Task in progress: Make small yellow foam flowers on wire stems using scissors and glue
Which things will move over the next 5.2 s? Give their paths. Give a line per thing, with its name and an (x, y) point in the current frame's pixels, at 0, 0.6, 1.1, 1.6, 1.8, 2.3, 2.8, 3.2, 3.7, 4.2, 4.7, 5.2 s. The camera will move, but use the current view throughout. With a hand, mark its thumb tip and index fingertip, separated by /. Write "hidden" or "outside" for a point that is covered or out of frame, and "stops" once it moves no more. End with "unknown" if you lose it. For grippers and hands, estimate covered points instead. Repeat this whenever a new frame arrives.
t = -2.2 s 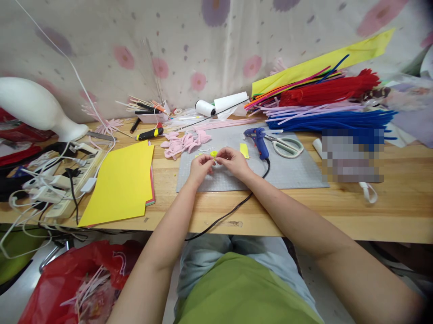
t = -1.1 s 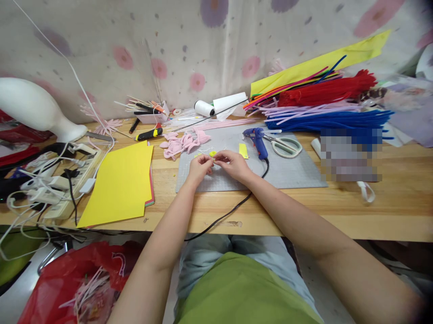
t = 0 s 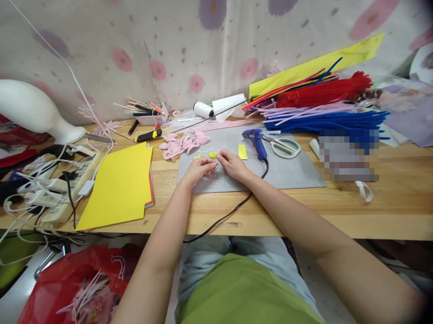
left hand: (219, 164)/(216, 165) (217, 162)/(213, 163) (218, 162)/(213, 164) (214, 160)/(212, 160) (206, 159)/(206, 159) (207, 156)/(204, 156) (203, 158)/(204, 160) (218, 155)/(214, 154) (222, 158)/(221, 161) (216, 155)/(217, 156) stops
right hand: (216, 156)/(220, 162) (214, 159)/(222, 161) (213, 159)/(219, 162) (221, 154)/(221, 160) (224, 152)/(226, 158) (225, 150)/(228, 159) (223, 152)/(227, 158) (221, 149)/(228, 159) (223, 145)/(230, 159) (226, 147)/(225, 155) (223, 151)/(219, 159) (220, 157)/(222, 159)

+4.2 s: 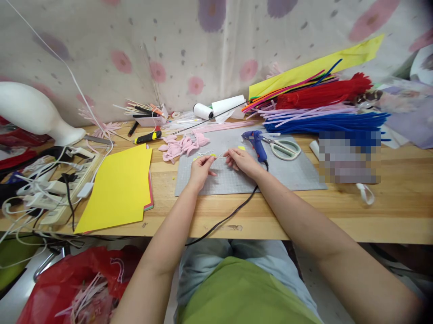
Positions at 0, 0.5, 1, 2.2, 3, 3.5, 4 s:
left hand: (216, 157)/(217, 158) (216, 157)/(216, 158) (217, 158)/(216, 160) (216, 158)/(216, 161) (217, 152)/(217, 156) (220, 145)/(221, 147) (218, 155)/(220, 155)
right hand: (226, 149)/(225, 157) (223, 153)/(219, 161) (220, 158)/(222, 161) (218, 156)/(224, 159) (234, 136)/(236, 155) (238, 138)/(238, 158) (237, 161)/(232, 161)

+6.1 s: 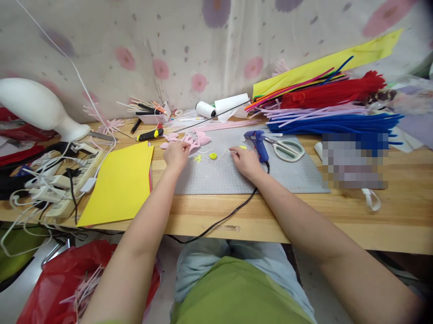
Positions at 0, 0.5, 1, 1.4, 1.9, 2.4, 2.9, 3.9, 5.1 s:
small yellow foam petal: hidden hidden hidden hidden (224, 157) (227, 167) stops
thin white wire stem: (194, 156) (201, 153) (197, 152) (201, 151) (206, 149) hidden hidden (205, 153) (224, 154)
left hand: (189, 146)/(189, 146) (194, 160)/(197, 157) (194, 159)/(192, 158) (217, 157)/(208, 151) (205, 148)/(204, 145) (204, 156)/(208, 156) (202, 152)/(205, 153) (198, 149)/(202, 149) (221, 157)/(221, 156)
right hand: (233, 153)/(229, 150) (231, 153)/(229, 152) (229, 156)/(226, 151) (223, 155)/(224, 143) (228, 154)/(229, 146) (230, 162)/(228, 159) (227, 155)/(225, 152) (215, 138)/(213, 132) (233, 150)/(236, 148)

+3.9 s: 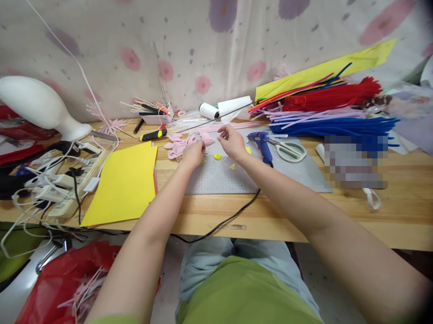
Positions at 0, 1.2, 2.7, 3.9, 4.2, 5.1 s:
blue hot glue gun: (261, 142) (261, 142) (261, 142) (247, 152) stops
thin white wire stem: (208, 153) (228, 154) (221, 157) stops
left hand: (202, 150)/(206, 150) (225, 157)/(225, 156) (218, 155)/(218, 158) stops
right hand: (220, 138)/(218, 133) (238, 151)/(241, 148) (263, 153)/(272, 157) (240, 162)/(241, 161) stops

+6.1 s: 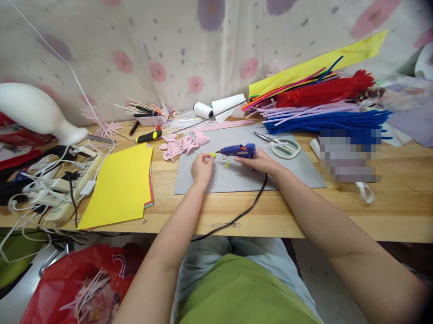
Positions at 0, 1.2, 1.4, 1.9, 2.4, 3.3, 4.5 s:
blue hot glue gun: (239, 150) (238, 151) (239, 151) (239, 150) (237, 151) (261, 135) (256, 140)
small yellow foam petal: (227, 165) (227, 165) (227, 165) (227, 165) (227, 165) (227, 165) (230, 156)
right hand: (234, 160)/(236, 161) (233, 160)/(236, 162) (233, 160)/(238, 163) (232, 159)/(234, 158) (231, 160)/(235, 162) (252, 141)/(258, 147) (230, 155)/(231, 155)

